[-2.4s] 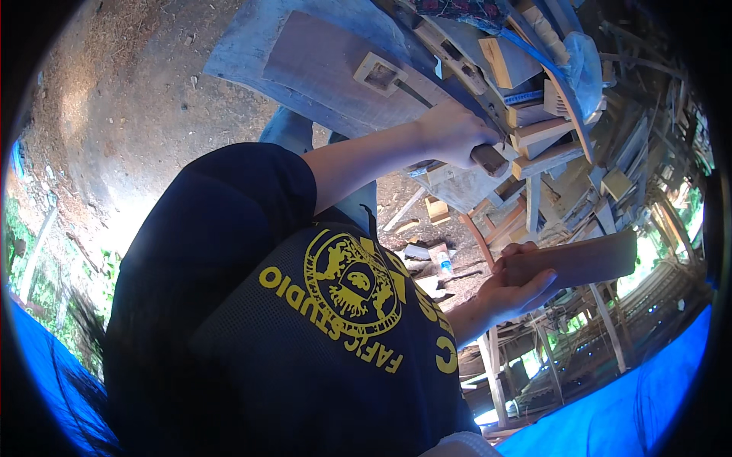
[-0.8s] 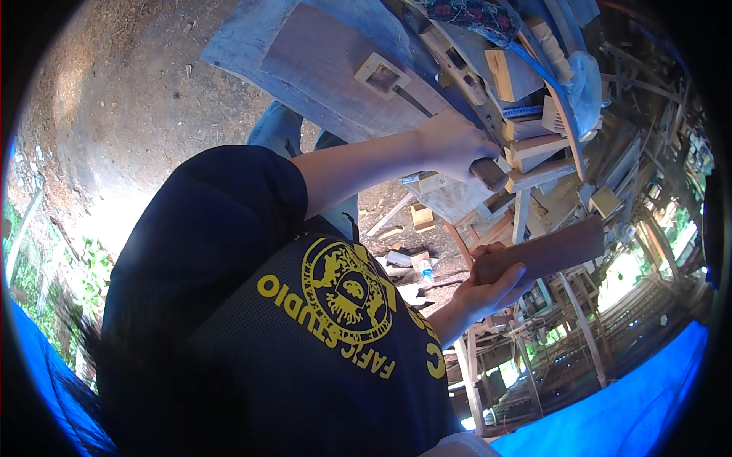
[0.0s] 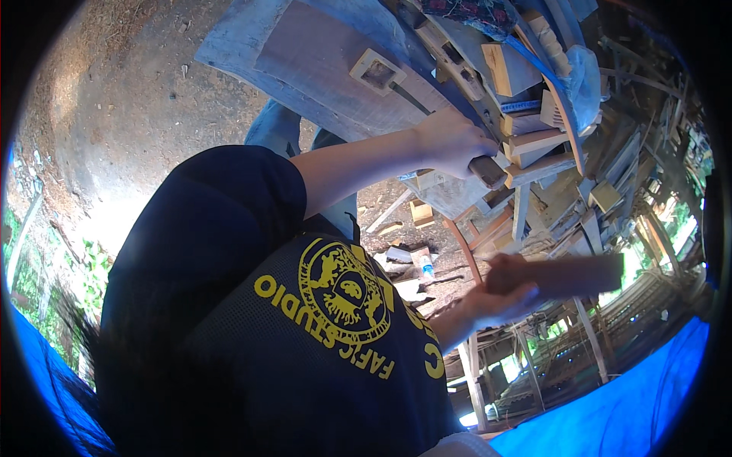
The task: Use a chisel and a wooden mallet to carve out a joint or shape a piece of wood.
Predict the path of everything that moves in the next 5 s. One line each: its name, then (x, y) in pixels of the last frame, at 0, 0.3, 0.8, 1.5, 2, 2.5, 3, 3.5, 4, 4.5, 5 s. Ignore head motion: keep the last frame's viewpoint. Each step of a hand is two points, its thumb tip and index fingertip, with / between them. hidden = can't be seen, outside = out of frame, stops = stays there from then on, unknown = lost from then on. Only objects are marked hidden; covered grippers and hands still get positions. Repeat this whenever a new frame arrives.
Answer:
dark wooden block mallet: (557, 276) (504, 202) (503, 199) (552, 335) (569, 325) (554, 278) (552, 275) (549, 273) (547, 272) (522, 287) (492, 209)
left hand: (469, 169)/(479, 155) (470, 167)/(481, 154) (469, 160)/(479, 151) (465, 162)/(471, 154) (462, 166)/(473, 154) (455, 175)/(465, 166) (457, 174)/(465, 164) (458, 179)/(465, 162) (457, 178)/(464, 164) (462, 164)/(469, 154) (461, 170)/(465, 162)
right hand: (537, 291)/(542, 266) (509, 247)/(516, 237) (484, 219)/(502, 218) (543, 319)/(541, 295) (554, 324)/(558, 304) (542, 289)/(550, 277) (542, 287)/(549, 269) (538, 287)/(545, 266) (530, 292)/(540, 268) (491, 290)/(505, 270) (483, 221)/(493, 220)

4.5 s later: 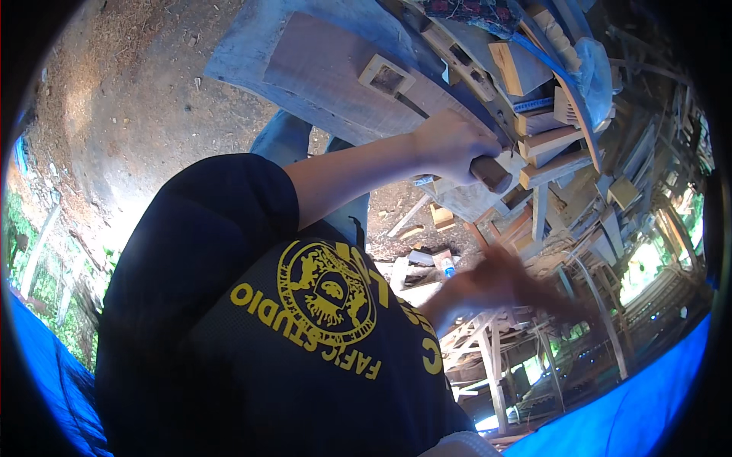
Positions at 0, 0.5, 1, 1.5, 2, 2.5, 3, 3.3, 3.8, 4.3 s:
wooden-handled chisel: (452, 139) (453, 146) (451, 147) (447, 147) (443, 147) (417, 112) (377, 61) (372, 55) (432, 147) (445, 137)
dark wooden block mallet: (538, 292) (506, 215) (554, 275) (556, 331) (524, 248) (523, 241) (515, 232) (510, 235) (515, 238) (515, 242)
left hand: (476, 169)/(482, 159) (475, 175)/(478, 167) (473, 175)/(477, 168) (470, 175)/(474, 169) (468, 178)/(470, 170) (437, 126)/(435, 112) (383, 86)/(366, 43) (379, 80)/(361, 43) (452, 175)/(461, 161) (461, 170)/(477, 159)
right hand: (507, 296)/(522, 275) (497, 228)/(508, 226) (527, 277)/(528, 263) (538, 309)/(533, 287) (508, 258)/(511, 252) (505, 251)/(512, 241) (498, 242)/(502, 234) (495, 244)/(498, 238) (504, 248)/(506, 240) (503, 249)/(508, 241)

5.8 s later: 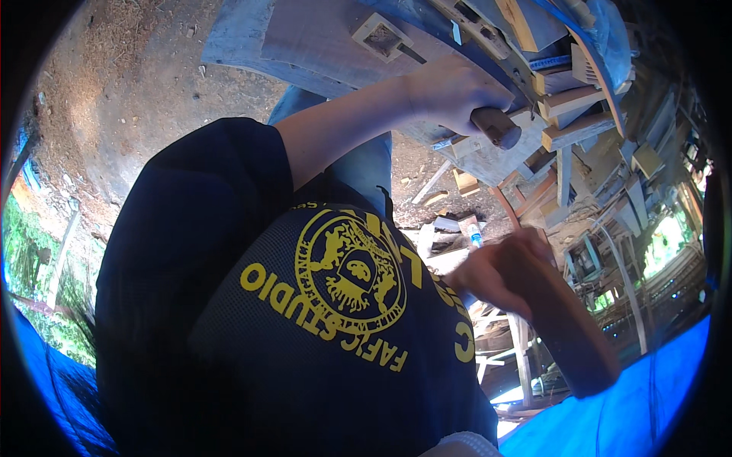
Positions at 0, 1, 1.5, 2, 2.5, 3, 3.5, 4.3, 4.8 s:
wooden-handled chisel: (456, 94) (461, 94) (461, 86) (459, 73) (461, 72) (464, 78) (462, 82) (460, 89) (448, 99)
dark wooden block mallet: (557, 319) (599, 276) (599, 266) (569, 175) (582, 155) (628, 341) (536, 142) (598, 238) (604, 304)
left hand: (487, 126)/(495, 111) (490, 130)/(502, 113) (494, 119)/(501, 104) (499, 107)/(500, 87) (502, 109)/(504, 89) (497, 112)/(506, 95) (498, 115)/(500, 100) (491, 125)/(495, 109) (468, 135)/(471, 123)
right hand: (532, 287)/(546, 240) (580, 311)/(594, 247) (579, 296)/(593, 239) (558, 218)/(563, 184) (573, 224)/(568, 188) (583, 320)/(585, 250) (528, 184)/(547, 178) (554, 227)/(562, 206) (576, 300)/(579, 250)

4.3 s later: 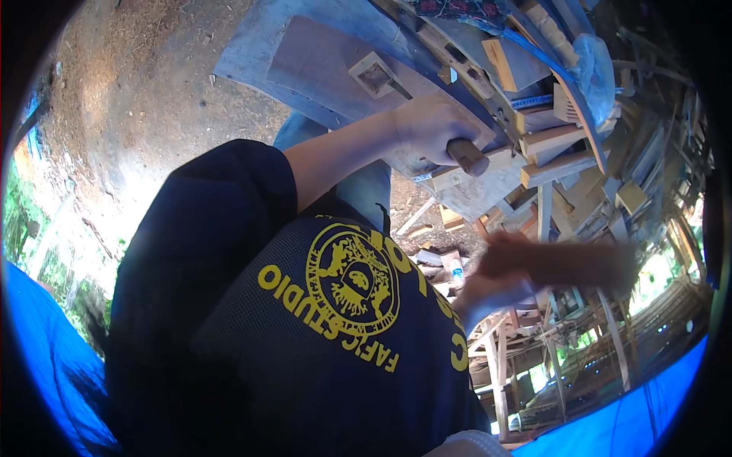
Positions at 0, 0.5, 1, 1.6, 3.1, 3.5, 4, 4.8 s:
wooden-handled chisel: (436, 126) (426, 134) (423, 143) (421, 138) (419, 138) (418, 131) (419, 121) (420, 130)
dark wooden block mallet: (558, 264) (562, 325) (494, 246) (480, 236) (538, 263) (536, 254) (489, 193) (512, 223)
left hand: (462, 159)/(465, 145) (441, 167)/(444, 157) (438, 181)/(444, 171) (439, 174)/(446, 162) (436, 176)/(443, 164) (439, 169)/(443, 155) (447, 155)/(445, 138) (438, 166)/(441, 154)
right hand: (512, 252)/(525, 234) (530, 319)/(538, 275) (487, 271)/(488, 249) (469, 259)/(480, 242) (507, 294)/(540, 263) (506, 288)/(532, 253) (426, 194)/(461, 195) (478, 249)/(501, 234)

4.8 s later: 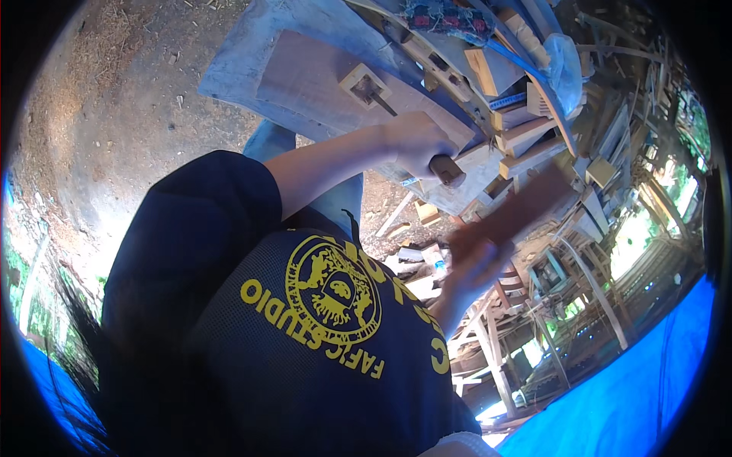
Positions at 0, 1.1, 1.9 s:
wooden-handled chisel: (417, 139) (415, 148) (407, 190)
dark wooden block mallet: (514, 216) (474, 197) (496, 248)
left hand: (437, 172)/(439, 160) (438, 181)/(440, 169) (407, 224)/(422, 221)
right hand: (491, 242)/(504, 226) (457, 219)/(475, 213) (490, 271)/(481, 243)

